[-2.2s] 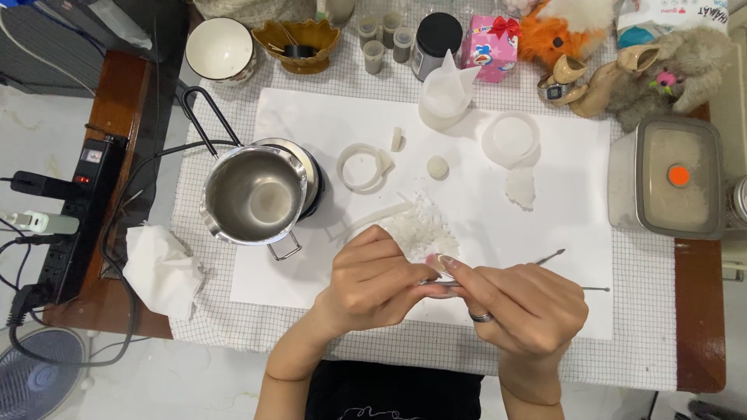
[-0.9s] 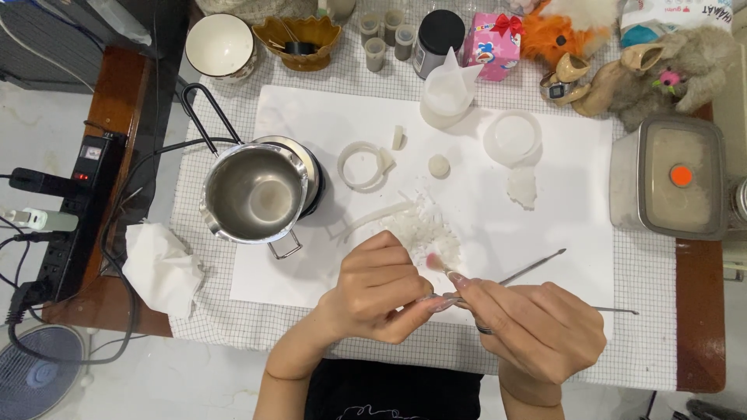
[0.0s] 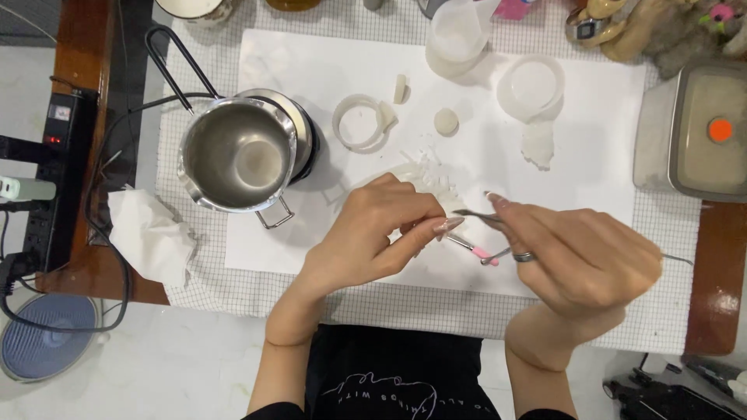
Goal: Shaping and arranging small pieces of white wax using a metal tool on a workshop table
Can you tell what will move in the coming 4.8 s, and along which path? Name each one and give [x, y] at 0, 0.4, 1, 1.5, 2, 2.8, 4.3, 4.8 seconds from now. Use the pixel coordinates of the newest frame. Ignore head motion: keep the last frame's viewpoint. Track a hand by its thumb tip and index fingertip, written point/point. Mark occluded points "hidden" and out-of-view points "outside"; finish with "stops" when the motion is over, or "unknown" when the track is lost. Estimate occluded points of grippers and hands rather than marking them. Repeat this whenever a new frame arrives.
metal carving tool with flat blade: [484, 217] [522, 212] [537, 233] [524, 243] [521, 247] [494, 251] [480, 234] [476, 233]
left hand: [447, 222]/[432, 240] [388, 205]/[402, 211] [424, 243]/[413, 234] [397, 231]/[402, 232] [449, 276]/[438, 275] [451, 241]/[450, 230] [460, 233]/[470, 218] [472, 236]/[461, 217]
right hand: [548, 213]/[502, 203] [531, 197]/[533, 193] [571, 209]/[554, 202] [517, 252]/[537, 221] [528, 242]/[537, 223] [501, 251]/[507, 238] [500, 236]/[493, 218] [490, 239]/[489, 216]

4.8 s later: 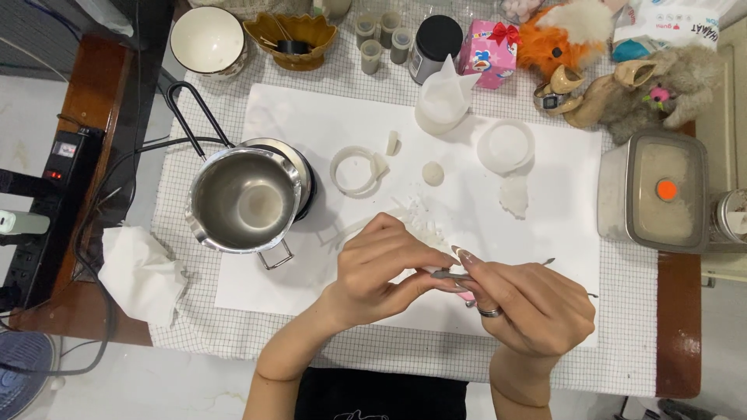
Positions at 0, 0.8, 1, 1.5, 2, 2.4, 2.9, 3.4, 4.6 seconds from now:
metal carving tool with flat blade: [459, 276] [454, 278] [450, 276] [452, 271] [461, 260] [457, 263] [450, 275] [449, 278] [433, 260]
tiny white wax piece: [434, 270] [435, 265] [435, 264] [435, 262] [424, 254] [422, 252] [421, 268] [415, 275] [404, 256]
left hand: [455, 279]/[446, 261] [444, 275]/[439, 264] [445, 273]/[434, 265] [441, 265]/[434, 260] [444, 263]/[435, 244] [443, 258]/[438, 249] [441, 284]/[438, 256] [437, 273]/[436, 262] [423, 259]/[414, 244]
right hand: [471, 282]/[470, 261] [469, 282]/[460, 265] [475, 265]/[459, 263] [464, 261]/[456, 257] [482, 257]/[478, 250] [478, 257]/[471, 251] [459, 274]/[459, 259] [449, 278]/[454, 259] [442, 262]/[440, 262]

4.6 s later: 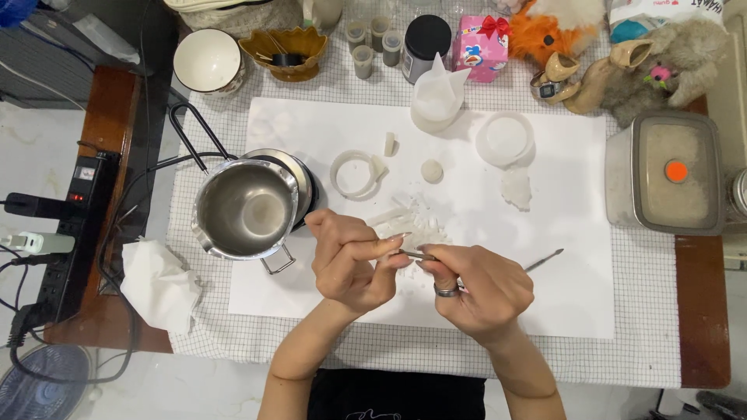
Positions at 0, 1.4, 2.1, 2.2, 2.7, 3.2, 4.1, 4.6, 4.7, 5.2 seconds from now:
metal carving tool with flat blade: [420, 255] [438, 246] [426, 281] [425, 288] [420, 277] [421, 287] [417, 255] [437, 238] [452, 239] [436, 253]
tiny white wax piece: [391, 253] [381, 238] [404, 285] [401, 291] [394, 278] [396, 288] [399, 252] [404, 241] [396, 245] [400, 253]
left hand: [408, 255]/[401, 241] [380, 251]/[401, 225] [415, 303]/[421, 270] [419, 311]/[420, 279] [403, 291]/[418, 273] [409, 308]/[416, 276] [401, 260]/[404, 242] [403, 245]/[410, 232] [401, 251]/[406, 232] [399, 261]/[415, 250]
right hand: [427, 257]/[428, 258] [447, 245]/[442, 245] [432, 276]/[425, 280] [429, 284]/[424, 285] [432, 276]/[426, 267] [430, 283]/[422, 290] [419, 254]/[414, 257] [443, 239]/[441, 231] [457, 239]/[454, 234] [438, 254]/[434, 251]

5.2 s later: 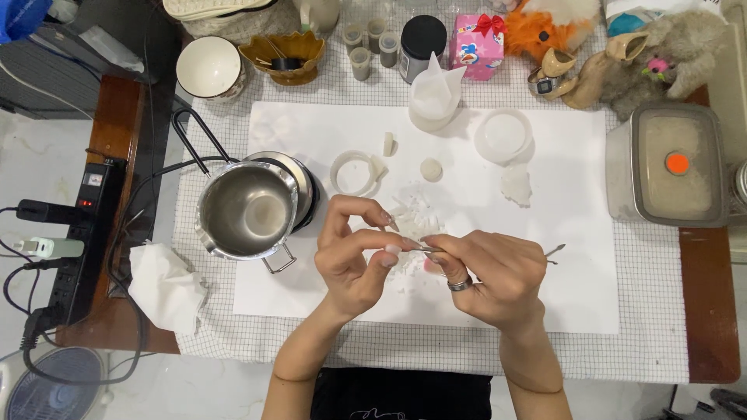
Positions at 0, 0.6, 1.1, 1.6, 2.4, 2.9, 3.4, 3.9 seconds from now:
metal carving tool with flat blade: [430, 249] [432, 263] [430, 280] [428, 281] [429, 272] [433, 263] [429, 280] [434, 275]
tiny white wax piece: [393, 249] [401, 259] [408, 279] [406, 282] [408, 276] [403, 263] [407, 283] [417, 277]
left hand: [392, 256]/[409, 246] [412, 276]/[419, 249] [410, 286]/[423, 263] [417, 287]/[418, 266] [422, 274]/[416, 262] [424, 271]/[415, 251] [424, 293]/[417, 269] [424, 284]/[415, 269]
right hand: [432, 249]/[428, 247] [438, 263]/[430, 257] [434, 274]/[428, 279] [434, 275]/[426, 279] [431, 265]/[430, 269] [438, 261]/[434, 253] [435, 274]/[434, 278] [434, 269]/[432, 271]

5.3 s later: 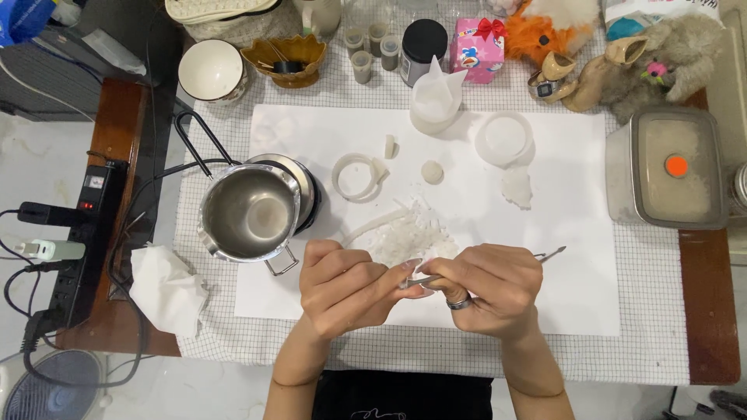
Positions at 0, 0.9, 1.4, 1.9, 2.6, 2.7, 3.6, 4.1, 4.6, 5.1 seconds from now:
metal carving tool with flat blade: [426, 280] [428, 280] [438, 290] [430, 276] [438, 268] [441, 266] [432, 277] [444, 265] [440, 274] [440, 284]
tiny white wax piece: [404, 283] [406, 283] [411, 295] [405, 279] [413, 269] [410, 266] [414, 280] [416, 264] [412, 279] [414, 288]
left hand: [418, 282]/[410, 268] [424, 291]/[413, 263] [421, 286]/[407, 281] [419, 288]/[411, 261] [420, 276]/[413, 258] [416, 278]/[407, 258] [413, 282]/[411, 270] [419, 266]/[413, 247] [422, 276]/[416, 264] [422, 287]/[417, 278]
right hand: [429, 277]/[427, 273] [430, 275]/[430, 269] [480, 278]/[433, 266] [431, 278]/[429, 267] [439, 271]/[435, 259] [448, 269]/[439, 256] [430, 278]/[430, 267] [448, 259]/[444, 246] [441, 272]/[438, 260] [443, 283]/[438, 266]

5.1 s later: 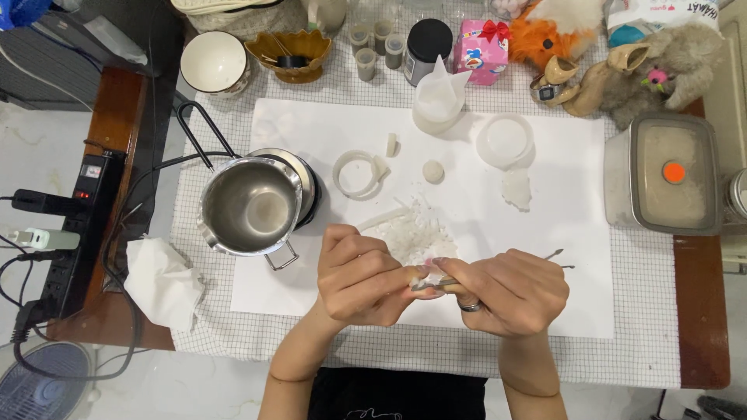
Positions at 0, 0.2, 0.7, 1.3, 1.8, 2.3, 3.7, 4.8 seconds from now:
tiny white wax piece: [418, 285] [415, 285] [410, 298] [412, 294] [413, 291] hidden hidden [417, 288]
left hand: [427, 284]/[421, 275] [436, 293]/[416, 278] [433, 301]/[406, 297] [433, 286]/[405, 286] [437, 294]/[408, 287] [434, 273]/[408, 280] [431, 297]/[401, 297] [441, 291]/[414, 287]
right hand: [447, 281]/[442, 264] [440, 276]/[436, 262] [442, 285]/[439, 269] [478, 264]/[444, 260] [451, 275]/[441, 261] [438, 271]/[431, 249] [444, 288]/[436, 284] [451, 280]/[447, 272]

